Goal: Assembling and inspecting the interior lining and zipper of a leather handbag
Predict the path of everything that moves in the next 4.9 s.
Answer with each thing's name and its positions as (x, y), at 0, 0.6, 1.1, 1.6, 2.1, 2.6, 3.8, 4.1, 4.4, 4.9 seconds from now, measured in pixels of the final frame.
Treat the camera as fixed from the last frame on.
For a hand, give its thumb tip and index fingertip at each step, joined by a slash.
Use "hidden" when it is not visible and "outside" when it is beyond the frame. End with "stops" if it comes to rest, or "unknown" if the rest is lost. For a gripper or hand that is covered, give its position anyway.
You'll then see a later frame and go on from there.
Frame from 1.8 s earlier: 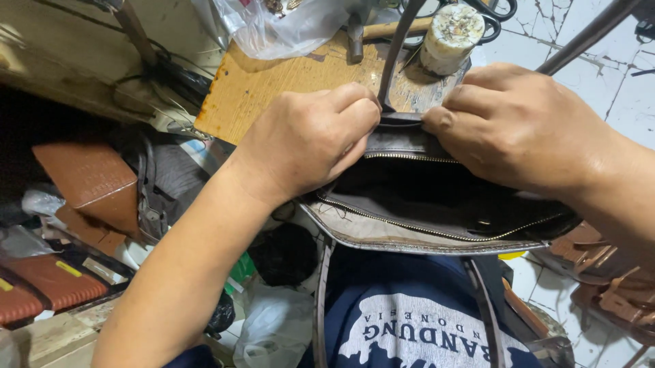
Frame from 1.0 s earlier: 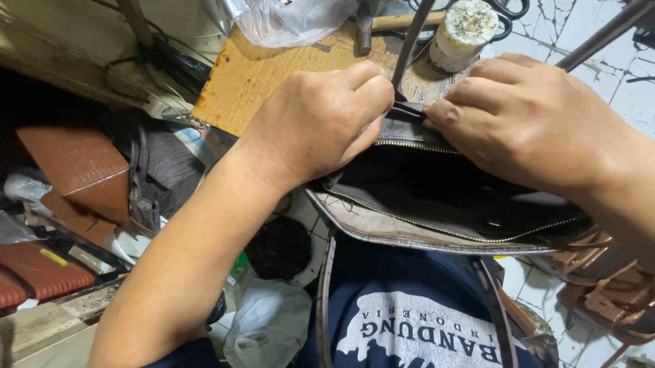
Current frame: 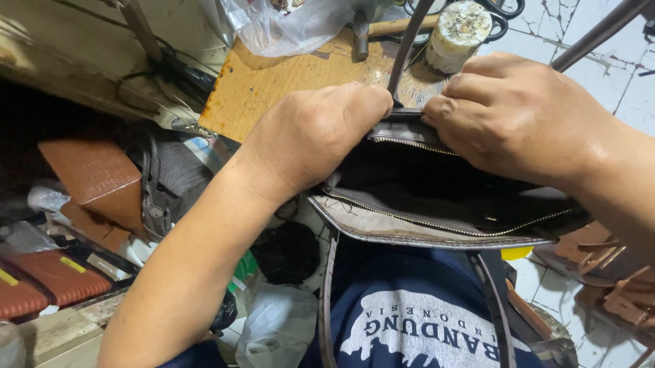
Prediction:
dark brown leather handbag: (442, 188) (442, 189) (438, 191) (423, 183) (415, 185) (422, 188) (431, 175) (428, 166) (434, 166) (438, 169)
left hand: (364, 117)/(378, 113) (376, 118)/(381, 114) (378, 122)/(380, 112) (376, 116)/(368, 117) (382, 119)/(382, 118) (396, 123)/(400, 123) (410, 104)/(412, 102) (371, 101)/(365, 100) (349, 102)/(351, 98) (357, 102)/(364, 91)
right hand: (430, 113)/(448, 123) (419, 116)/(420, 109) (408, 126)/(417, 125) (424, 112)/(431, 114) (441, 119)/(442, 116) (455, 128)/(456, 123) (493, 105)/(492, 106) (512, 103)/(517, 100) (538, 110)/(543, 111) (548, 117)/(567, 126)

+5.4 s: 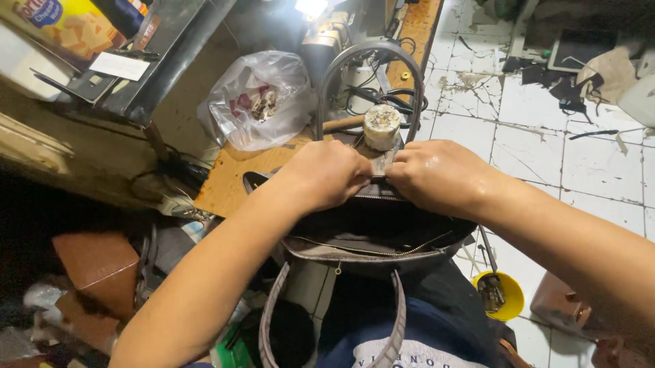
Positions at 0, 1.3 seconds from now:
left hand: (360, 181)/(356, 182) (296, 177)/(293, 176)
right hand: (394, 180)/(401, 183) (407, 171)/(408, 171)

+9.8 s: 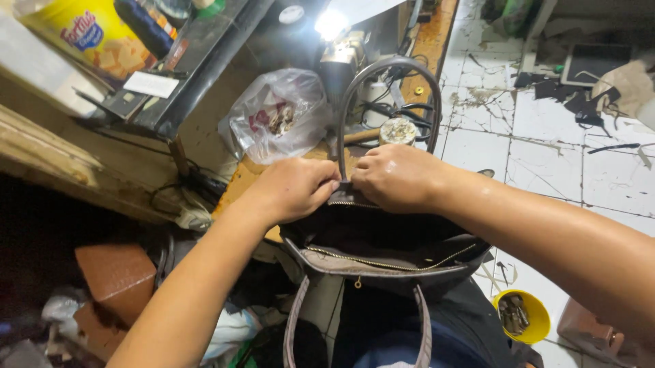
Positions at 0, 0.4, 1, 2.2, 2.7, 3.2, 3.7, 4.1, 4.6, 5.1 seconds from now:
left hand: (335, 186)/(330, 184) (342, 190)/(334, 189) (351, 191)/(344, 187) (357, 188)/(357, 186) (368, 190)/(361, 188) (365, 190)/(362, 190) (319, 174)/(326, 161) (282, 203)/(286, 187) (327, 176)/(342, 165) (352, 133)/(344, 103)
right hand: (359, 187)/(366, 186) (367, 185)/(370, 186) (378, 179)/(377, 182) (393, 181)/(395, 183) (398, 180)/(401, 186) (406, 181)/(409, 185) (494, 151)/(484, 140) (587, 201)/(630, 231) (531, 249)/(534, 234) (470, 337)/(464, 306)

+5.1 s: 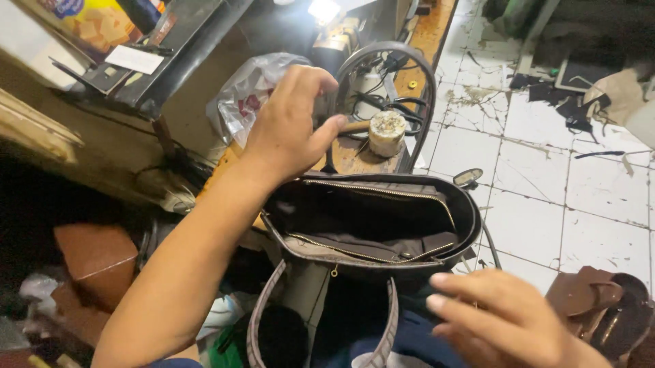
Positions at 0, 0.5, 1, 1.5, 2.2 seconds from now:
dark brown leather handbag: (368, 223) (365, 233) (350, 240) (349, 262) (334, 244)
left hand: (339, 121)/(331, 90) (339, 79)/(354, 62) (312, 94)/(320, 86) (259, 138)/(256, 120) (279, 331)/(254, 290)
right hand: (440, 330)/(437, 299) (393, 342)/(362, 319) (405, 339)/(385, 317) (479, 276)/(482, 243) (337, 76)/(337, 62)

